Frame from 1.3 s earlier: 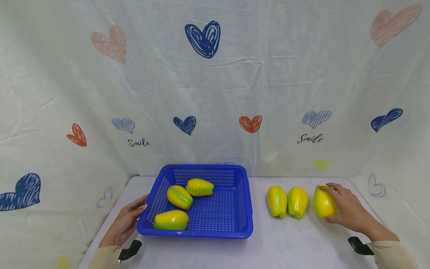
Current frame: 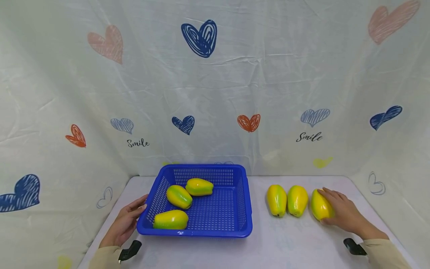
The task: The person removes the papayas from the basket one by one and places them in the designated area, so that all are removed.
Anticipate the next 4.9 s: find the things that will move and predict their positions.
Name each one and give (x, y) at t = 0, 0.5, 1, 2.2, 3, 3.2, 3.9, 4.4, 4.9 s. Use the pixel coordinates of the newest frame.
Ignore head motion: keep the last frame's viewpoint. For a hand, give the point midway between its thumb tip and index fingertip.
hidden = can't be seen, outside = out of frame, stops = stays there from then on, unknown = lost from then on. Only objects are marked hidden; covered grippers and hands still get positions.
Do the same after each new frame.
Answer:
yellow-green papaya: (322, 205) (321, 204) (321, 203) (318, 200) (315, 198) stops
right hand: (321, 208) (320, 208) (320, 206) (318, 202) (303, 195) (298, 194) (287, 189) (278, 187) (262, 185)

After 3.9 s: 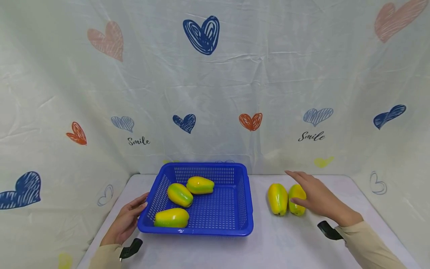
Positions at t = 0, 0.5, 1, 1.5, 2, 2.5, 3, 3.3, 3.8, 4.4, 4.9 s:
right hand: (288, 188) (279, 187) (263, 185) (245, 185) (229, 187) (219, 187) (207, 187) (201, 188) (196, 190) (195, 193) (199, 190)

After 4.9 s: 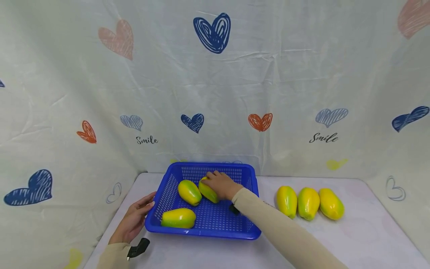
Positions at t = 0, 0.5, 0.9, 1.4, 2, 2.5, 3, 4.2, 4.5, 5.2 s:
yellow-green papaya: (209, 190) (211, 190) (216, 192) (222, 198) (222, 201) (223, 205) (226, 208) (256, 189) (270, 194) (290, 217)
right hand: (206, 190) (208, 191) (214, 195) (219, 200) (218, 203) (219, 206) (222, 210) (255, 191) (271, 197) (292, 220)

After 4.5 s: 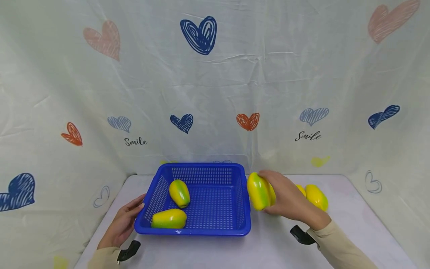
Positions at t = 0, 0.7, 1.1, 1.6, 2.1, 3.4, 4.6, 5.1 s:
yellow-green papaya: (259, 191) (278, 212) (280, 223) (282, 230) (283, 231) (283, 224) (282, 224) (280, 220)
right hand: (259, 194) (279, 216) (282, 228) (283, 235) (283, 236) (284, 230) (283, 221) (277, 212)

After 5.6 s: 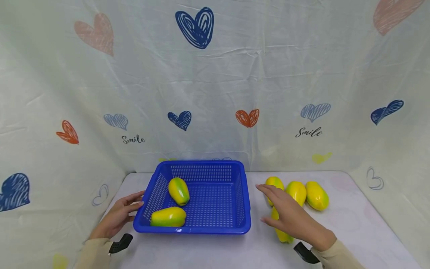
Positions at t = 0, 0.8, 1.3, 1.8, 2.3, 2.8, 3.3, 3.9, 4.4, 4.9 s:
yellow-green papaya: (179, 191) (179, 191) (179, 191) (178, 191) (178, 191) (177, 192) (180, 192) (188, 195) (196, 198) (200, 201)
right hand: (258, 204) (206, 195) (188, 195) (178, 196) (176, 198) (172, 197) (175, 195) (182, 198) (190, 203) (194, 205)

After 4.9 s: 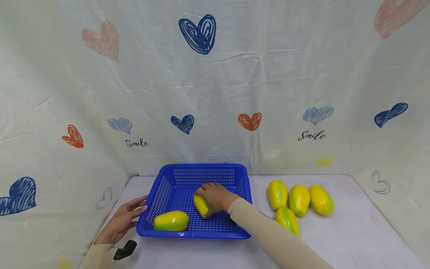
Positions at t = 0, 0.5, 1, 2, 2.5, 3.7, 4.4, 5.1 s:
yellow-green papaya: (202, 204) (209, 206) (220, 199) (255, 197) (276, 199) (316, 225) (317, 234) (313, 237)
right hand: (197, 209) (203, 211) (213, 206) (250, 205) (272, 207) (314, 232) (315, 243) (310, 246)

